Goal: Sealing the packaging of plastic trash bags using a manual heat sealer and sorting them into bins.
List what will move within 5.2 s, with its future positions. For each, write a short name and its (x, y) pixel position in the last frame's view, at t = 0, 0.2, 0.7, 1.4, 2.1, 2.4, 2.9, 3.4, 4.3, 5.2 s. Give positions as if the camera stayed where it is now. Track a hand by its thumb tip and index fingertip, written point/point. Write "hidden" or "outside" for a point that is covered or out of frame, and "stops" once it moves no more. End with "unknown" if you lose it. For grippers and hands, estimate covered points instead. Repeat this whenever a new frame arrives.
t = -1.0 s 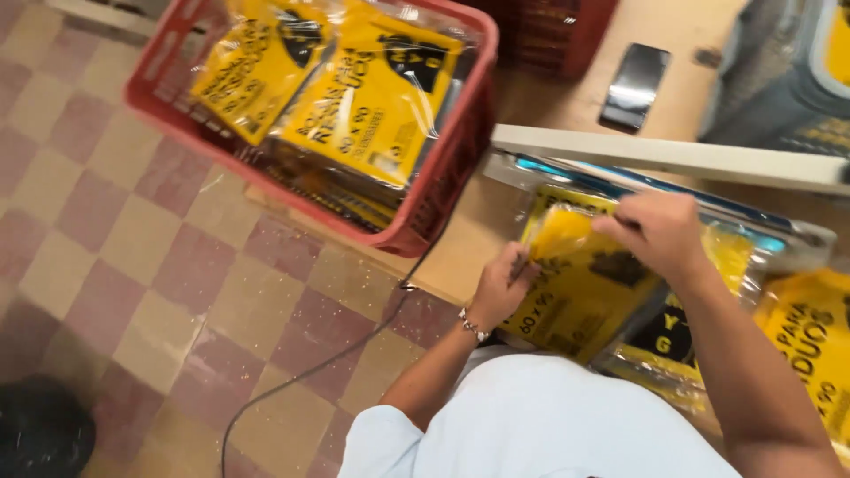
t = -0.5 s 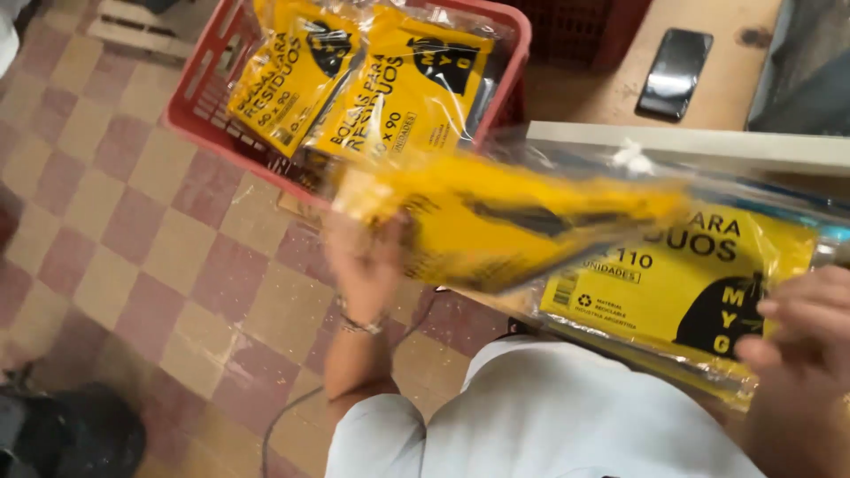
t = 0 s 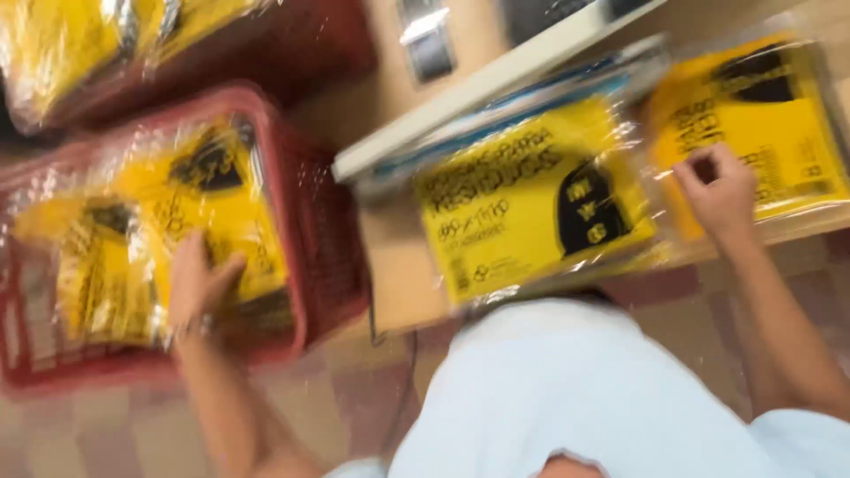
yellow 60x90 trash bag pack: (746, 133) (746, 133) (742, 135) (781, 169) (514, 218) (517, 206) (512, 205) (511, 210) (519, 209) (477, 244)
white heat sealer arm with black handle: (498, 82) (498, 82) (498, 82) (498, 82) (498, 82) (498, 82) (523, 64) (498, 107) (506, 103) (504, 82)
left hand: (236, 262)/(205, 241) (217, 259)/(195, 239) (413, 280)/(411, 261) (602, 241)/(553, 164) (429, 178)/(439, 188) (424, 173)/(431, 183) (416, 168)/(434, 186) (422, 174)/(434, 187) (477, 199)/(465, 208) (436, 285)/(428, 276)
right hand: (676, 171)/(688, 171) (756, 147)/(802, 135) (787, 124)/(810, 128) (817, 173)/outside (573, 112)/(573, 117) (573, 99)/(572, 101) (487, 58)/(508, 52) (495, 104)/(509, 91) (502, 100)/(513, 89) (450, 202)/(482, 180)

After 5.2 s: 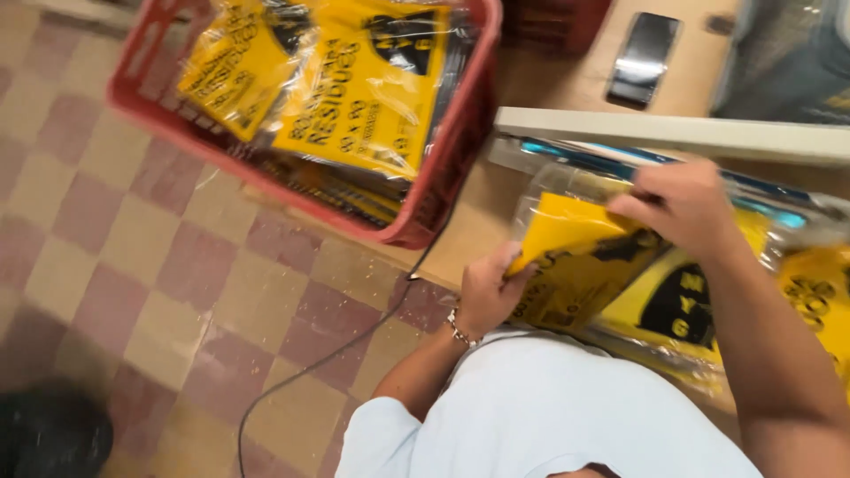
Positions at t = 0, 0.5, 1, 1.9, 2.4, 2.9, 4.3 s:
yellow 60x90 trash bag pack: (584, 259) (432, 169) (368, 87) (376, 82) stops
yellow 60x90 trash bag pack: (817, 303) (817, 303) (817, 303) outside outside (694, 249) (660, 212)
white heat sealer arm with black handle: (704, 135) (704, 135) (704, 135) (704, 135) (704, 135) (704, 135) (678, 156)
left hand: (531, 266)/(527, 253) (322, 191)/(312, 185) (322, 62)/(314, 54) (589, 271)/(592, 249) (702, 302)/(702, 201) (564, 186)/(557, 199) (576, 192)/(561, 208)

